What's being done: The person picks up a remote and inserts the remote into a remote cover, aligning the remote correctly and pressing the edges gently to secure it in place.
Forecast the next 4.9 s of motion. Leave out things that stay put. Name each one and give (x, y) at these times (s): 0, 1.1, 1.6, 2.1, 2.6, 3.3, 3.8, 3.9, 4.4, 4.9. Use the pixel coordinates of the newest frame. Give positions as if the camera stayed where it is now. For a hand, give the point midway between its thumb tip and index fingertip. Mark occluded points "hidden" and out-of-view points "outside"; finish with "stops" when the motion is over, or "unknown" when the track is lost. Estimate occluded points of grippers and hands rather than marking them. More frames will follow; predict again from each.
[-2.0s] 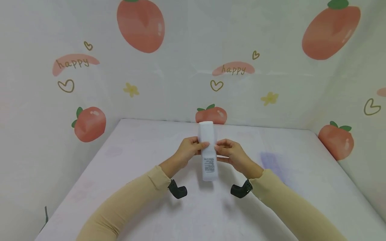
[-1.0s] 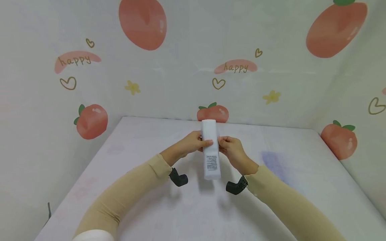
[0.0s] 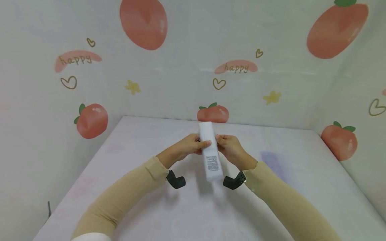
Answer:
left hand: (210, 143) (204, 144) (204, 148) (204, 146) (205, 143) (209, 145) (208, 144) (209, 144) stops
right hand: (213, 137) (214, 142) (211, 145) (210, 146) (210, 146) (213, 143) (216, 145) (217, 146) (217, 144) (218, 139)

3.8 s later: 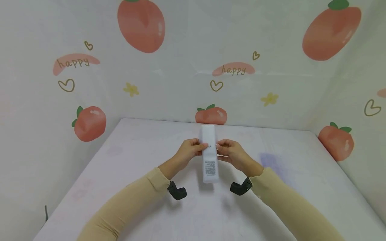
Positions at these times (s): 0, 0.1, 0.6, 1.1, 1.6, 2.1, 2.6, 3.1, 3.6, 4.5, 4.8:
white remote control: (209, 153) (209, 155) (208, 154) (209, 154) (205, 158) (209, 158) (209, 158) (209, 159) (211, 161) (210, 165) (207, 162)
transparent remote cover: (209, 155) (209, 157) (208, 156) (209, 156) (205, 160) (209, 160) (209, 160) (209, 161) (211, 163) (210, 166) (207, 164)
right hand: (214, 146) (215, 148) (215, 145) (216, 140) (211, 146) (210, 147) (209, 150) (206, 149) (207, 150) (207, 154) (215, 144)

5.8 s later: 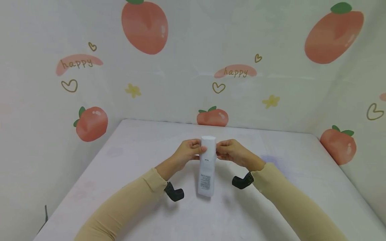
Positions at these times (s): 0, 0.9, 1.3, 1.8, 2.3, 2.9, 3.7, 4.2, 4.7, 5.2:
right hand: (212, 150) (217, 136) (217, 136) (218, 136) (215, 138) (214, 147) (216, 151) (217, 143) (218, 140) (217, 135)

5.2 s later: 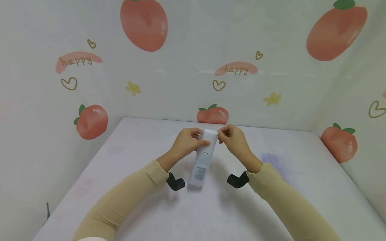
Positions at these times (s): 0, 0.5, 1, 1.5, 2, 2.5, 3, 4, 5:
white remote control: (204, 158) (207, 155) (213, 156) (212, 158) (215, 160) (215, 160) (215, 161) (216, 162) (219, 164)
transparent remote cover: (204, 159) (207, 157) (213, 158) (212, 160) (215, 162) (215, 162) (214, 162) (215, 164) (219, 165)

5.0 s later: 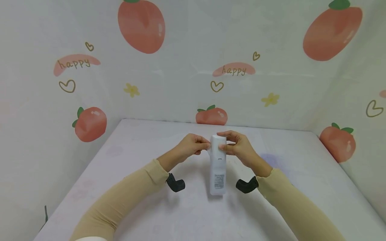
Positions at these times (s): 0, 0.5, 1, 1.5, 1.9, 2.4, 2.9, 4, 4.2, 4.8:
white remote control: (218, 165) (214, 167) (212, 167) (214, 167) (215, 167) (213, 164) (211, 162) (212, 137) (210, 137) (211, 143)
transparent remote cover: (217, 166) (213, 168) (212, 168) (214, 168) (215, 168) (213, 165) (211, 163) (212, 137) (210, 137) (211, 143)
left hand: (209, 146) (203, 138) (203, 138) (207, 145) (206, 146) (209, 144) (207, 142) stops

